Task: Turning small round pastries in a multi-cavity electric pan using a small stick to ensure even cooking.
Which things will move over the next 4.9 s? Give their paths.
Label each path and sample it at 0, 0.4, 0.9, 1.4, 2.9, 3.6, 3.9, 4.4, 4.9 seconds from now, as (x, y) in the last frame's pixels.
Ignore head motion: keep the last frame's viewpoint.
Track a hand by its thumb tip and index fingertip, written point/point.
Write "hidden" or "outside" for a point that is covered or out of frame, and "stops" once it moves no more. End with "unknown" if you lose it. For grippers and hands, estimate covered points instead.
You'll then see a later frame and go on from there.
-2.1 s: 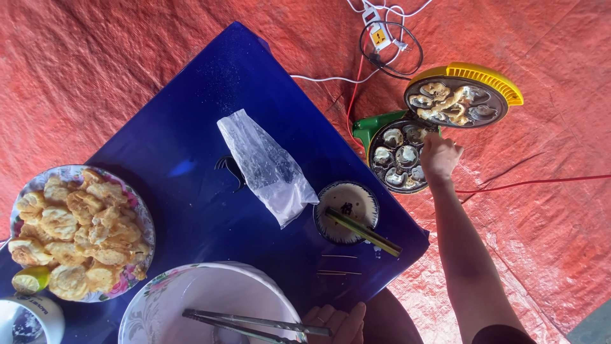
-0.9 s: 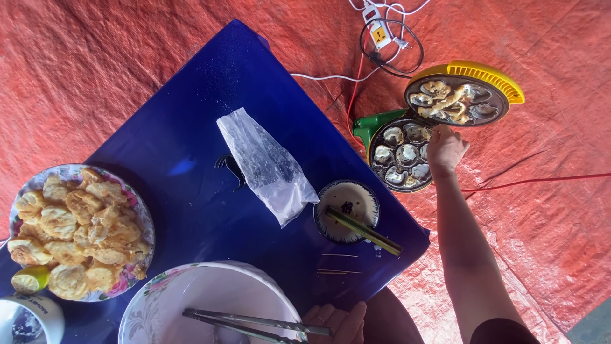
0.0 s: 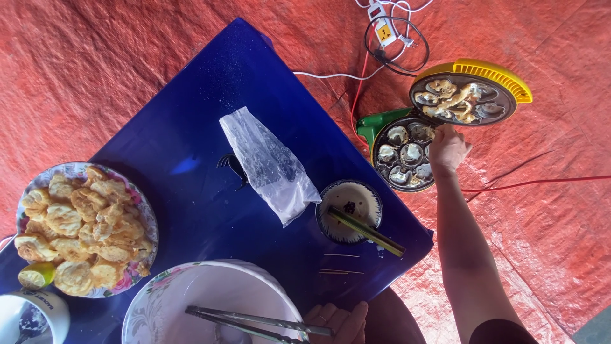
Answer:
right hand: (446, 134)/(435, 135) (446, 129)/(436, 136) (442, 141)/(431, 147) (447, 133)/(437, 137) (442, 132)/(435, 136) (443, 126)/(434, 137) (439, 126)/(433, 137) (439, 131)/(433, 141) (445, 163)/(444, 157)

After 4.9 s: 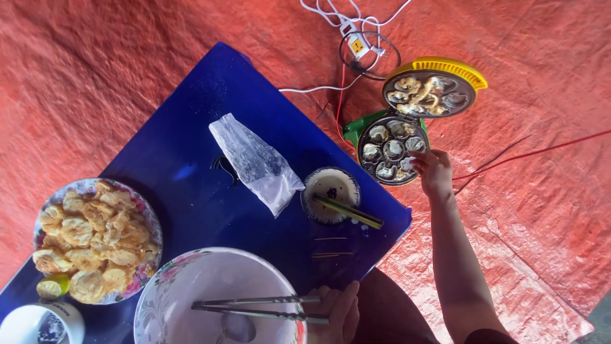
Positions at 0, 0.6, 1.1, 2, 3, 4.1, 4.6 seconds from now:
long thin golden pastry piece: (426, 90) (426, 90) (431, 93) (433, 94) (433, 99) (452, 113) (332, 179)
left hand: (353, 300)/(355, 285) (358, 304)/(365, 293) (353, 303)/(359, 290) (352, 299)/(357, 288) (352, 299)/(356, 287) (355, 305)/(359, 293) (358, 329)/(359, 330)
right hand: (427, 156)/(426, 151) (433, 111)/(440, 106) (424, 86)/(447, 94) (432, 104)/(431, 99) (429, 87)/(442, 97) (486, 105)/(485, 107) (417, 147)/(412, 152)

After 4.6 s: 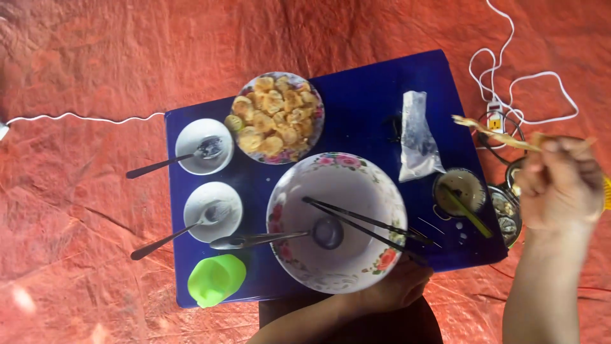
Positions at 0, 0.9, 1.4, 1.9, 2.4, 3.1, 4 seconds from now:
wooden toothpick: (535, 139) (392, 102) (338, 88) (449, 147) (538, 195) (507, 227) (449, 281)
long thin golden pastry piece: (495, 135) (290, 143) (296, 126) stops
left hand: (420, 275)/(425, 272) (402, 279)/(402, 276) (394, 273)/(395, 274) (411, 266)/(419, 256) (398, 268)/(410, 257) (464, 279)/(480, 261) (441, 286)/(446, 283)
right hand: (554, 147)/(555, 143) (306, 117)/(308, 115) (337, 102)/(338, 100) (584, 188)/(582, 193) (530, 199)/(533, 197) (505, 232)/(501, 238) (467, 251)/(455, 243)

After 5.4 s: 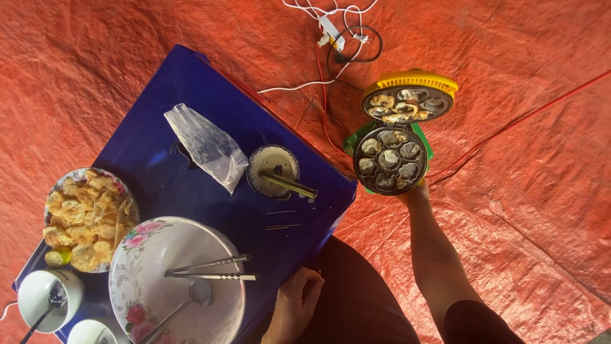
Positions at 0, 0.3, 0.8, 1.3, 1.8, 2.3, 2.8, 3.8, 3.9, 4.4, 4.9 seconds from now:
wooden toothpick: (319, 272) (319, 277) (337, 265) (404, 139) hidden hidden hidden hidden hidden hidden hidden
left hand: (319, 285)/(319, 282) (321, 292)/(323, 292) (336, 284)/(340, 281) (287, 297)/(285, 286) (279, 287)/(278, 278) stops
right hand: (424, 178)/(416, 179) (429, 196)/(423, 195) (337, 276)/(323, 267) (410, 150)/(403, 137) (413, 102)/(407, 105) (412, 95)/(409, 105) (415, 96)/(415, 97) (410, 92)/(409, 101) (411, 92)/(408, 101) (415, 98)/(412, 103) (419, 92)/(423, 98)

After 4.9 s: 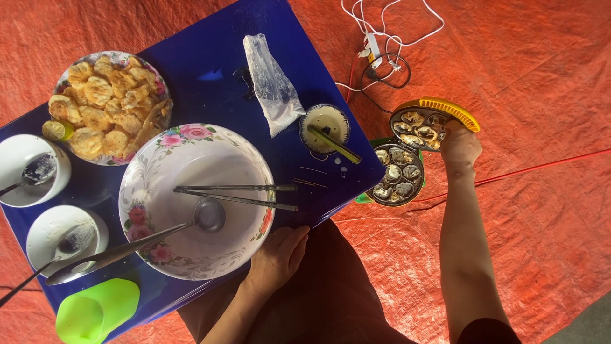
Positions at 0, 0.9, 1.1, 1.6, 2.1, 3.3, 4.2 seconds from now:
right hand: (450, 126)/(450, 133) (448, 138)/(442, 137) (449, 146)/(447, 138) (443, 135)/(440, 130) (433, 124)/(445, 132) (418, 146)/(415, 158) (424, 153)/(426, 152)

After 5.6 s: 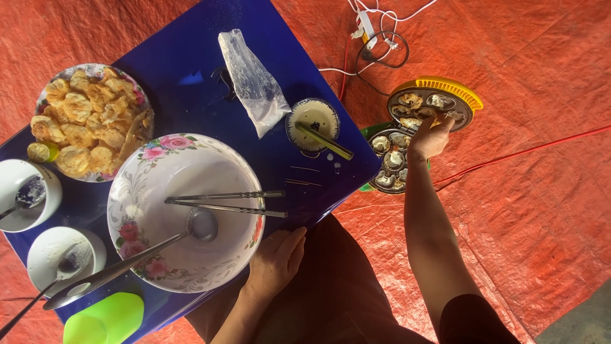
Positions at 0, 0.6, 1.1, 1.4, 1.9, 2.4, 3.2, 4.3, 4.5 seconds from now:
right hand: (436, 118)/(440, 112) (432, 123)/(424, 125) (434, 115)/(435, 111) (437, 114)/(438, 112) (440, 116)/(438, 116) (440, 116)/(433, 120) (431, 130)/(423, 140) (434, 117)/(437, 120) (432, 117)/(434, 121)

